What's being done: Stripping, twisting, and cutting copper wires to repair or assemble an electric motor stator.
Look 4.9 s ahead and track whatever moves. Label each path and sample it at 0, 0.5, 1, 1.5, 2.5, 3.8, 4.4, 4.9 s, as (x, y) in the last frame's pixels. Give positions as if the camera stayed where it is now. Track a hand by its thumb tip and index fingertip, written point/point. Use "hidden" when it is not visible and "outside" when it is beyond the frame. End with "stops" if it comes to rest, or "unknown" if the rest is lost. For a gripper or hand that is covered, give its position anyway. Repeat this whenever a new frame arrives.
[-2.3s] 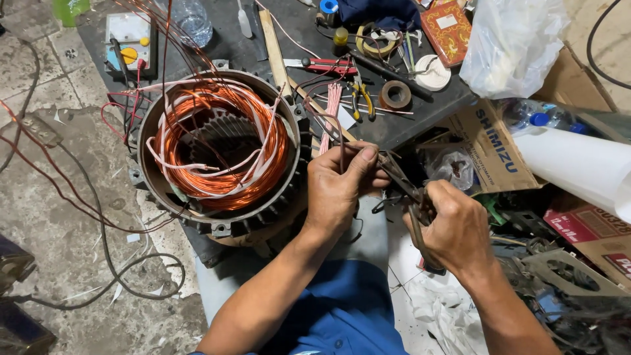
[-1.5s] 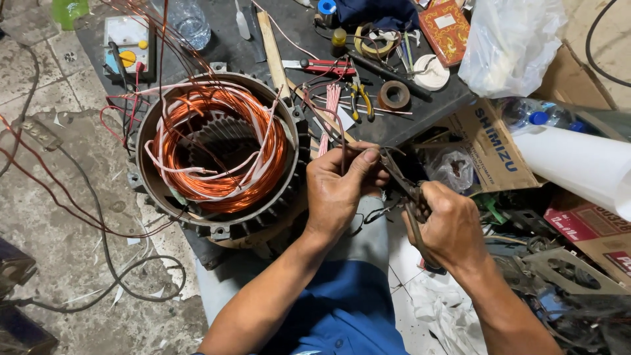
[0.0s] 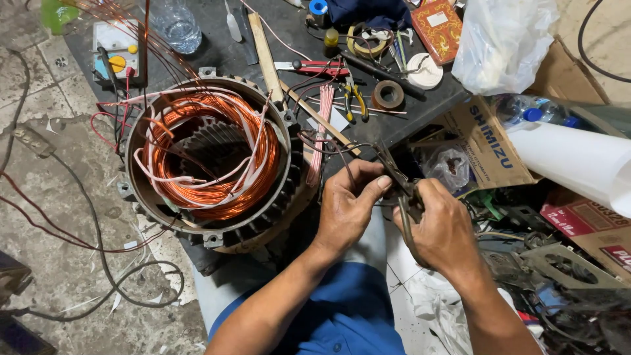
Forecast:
large dark metal scissors: (405, 190) (404, 194) (408, 196) (403, 191) (398, 186) (414, 170) (440, 152) (434, 143)
dark insulated lead wire: (371, 163) (378, 163) (379, 161) (373, 158) (369, 161) (377, 162) (396, 164) (389, 161)
left hand: (386, 176)/(387, 168) (391, 179)/(395, 170) (393, 177)/(396, 168) (389, 176)/(391, 165) (383, 172)/(386, 168) (373, 165)/(381, 167) (388, 168)/(394, 175) (393, 181)/(384, 164)
right hand: (396, 209)/(417, 207) (399, 205)/(412, 213) (397, 211)/(408, 227) (399, 200)/(410, 211) (391, 198)/(409, 198) (395, 185)/(401, 208) (396, 167)/(395, 156) (400, 159)/(395, 155)

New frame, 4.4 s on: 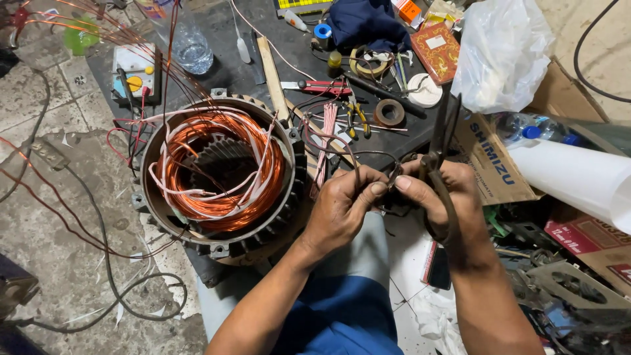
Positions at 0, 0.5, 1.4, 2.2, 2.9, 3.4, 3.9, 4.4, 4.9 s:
large dark metal scissors: (435, 166) (429, 158) (408, 139) (416, 161) (434, 150) (406, 155) (410, 208) (397, 209) (399, 213)
dark insulated lead wire: (392, 177) (387, 174) (370, 170) (377, 171) (385, 183) (386, 192) (377, 184) (361, 178) (367, 180)
left hand: (384, 181)/(391, 188) (390, 193)/(381, 178) (362, 170)/(367, 163) (373, 183)/(368, 168) (379, 195)/(379, 180) (390, 209)/(388, 198) (383, 190)/(379, 172) (378, 188)/(374, 172) (370, 190)/(371, 175)
right hand: (393, 180)/(392, 169) (397, 172)/(392, 168) (389, 152)/(385, 150) (381, 168)/(380, 155) (390, 166)/(391, 165) (380, 176)/(380, 180) (398, 217)/(420, 218) (390, 214)/(412, 221) (386, 219)/(413, 238)

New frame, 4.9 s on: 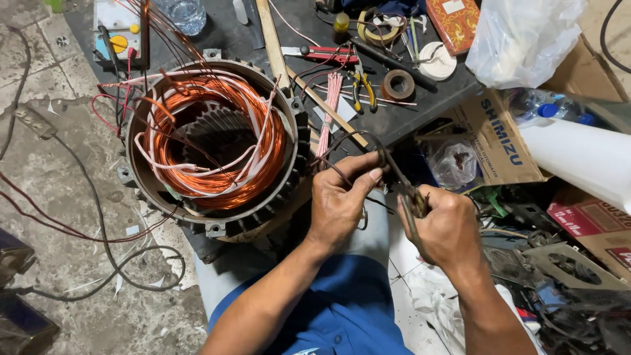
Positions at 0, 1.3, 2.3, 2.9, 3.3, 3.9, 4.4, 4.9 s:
large dark metal scissors: (408, 195) (404, 190) (408, 195) (402, 196) (398, 192) (445, 182) (428, 168) (433, 161)
dark insulated lead wire: (378, 160) (370, 158) (371, 163) (372, 162) (374, 157) (378, 163) (383, 170) (384, 172)
right hand: (394, 201)/(422, 222) (386, 206)/(427, 208) (383, 201)/(419, 217) (379, 211)/(408, 229) (372, 204)/(418, 207) (407, 178)/(418, 168) (384, 179)/(395, 164) (381, 179)/(390, 161)

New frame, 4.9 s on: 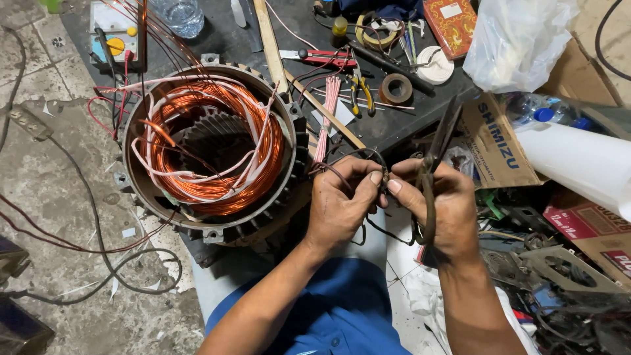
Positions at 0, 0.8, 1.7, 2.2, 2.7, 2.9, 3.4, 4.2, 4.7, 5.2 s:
large dark metal scissors: (431, 168) (417, 172) (420, 174) (426, 172) (420, 165) (409, 171) (430, 148) (413, 154) (408, 169) (397, 164)
left hand: (379, 175)/(385, 170) (377, 171)/(384, 166) (380, 185)/(385, 163) (378, 186)/(381, 172) (371, 177)/(377, 165) (364, 181)/(375, 171) (375, 183)/(381, 175) (372, 177)/(373, 156) (381, 175)/(376, 160) (380, 169)/(384, 165)
right hand: (379, 185)/(388, 167) (381, 183)/(389, 168) (390, 173)/(395, 161) (382, 172)/(389, 159) (383, 169)/(388, 158) (382, 177)/(387, 169) (386, 164)/(386, 145) (377, 168)/(385, 154) (379, 170)/(390, 159) (380, 165)/(393, 151)

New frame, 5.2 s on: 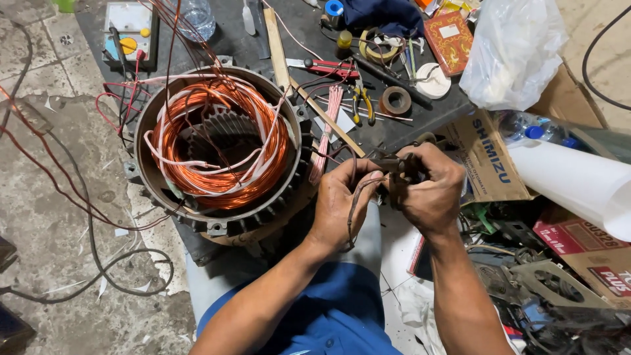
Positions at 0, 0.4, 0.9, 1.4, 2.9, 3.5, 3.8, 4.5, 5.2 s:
large dark metal scissors: (396, 170) (435, 155) (408, 175) (419, 161) (400, 192) (404, 184) (404, 181) (391, 177) (383, 169)
dark insulated lead wire: (379, 176) (371, 167) (381, 171) (386, 172) (377, 141) (383, 142) (381, 144) (380, 144) (369, 142)
left hand: (380, 173)/(384, 170) (372, 170)/(377, 164) (379, 174)/(379, 163) (381, 175)/(384, 170) (375, 148)/(371, 141) (381, 149)/(380, 145) (377, 148)/(381, 147) (378, 147)/(377, 144) (365, 141)/(363, 136)
right hand: (380, 170)/(393, 156) (391, 165)/(395, 146) (388, 170)/(397, 158) (404, 156)/(409, 148) (387, 196)/(386, 194) (385, 193)/(385, 206) (391, 189)/(387, 210) (368, 193)/(393, 187) (368, 169)/(386, 184)

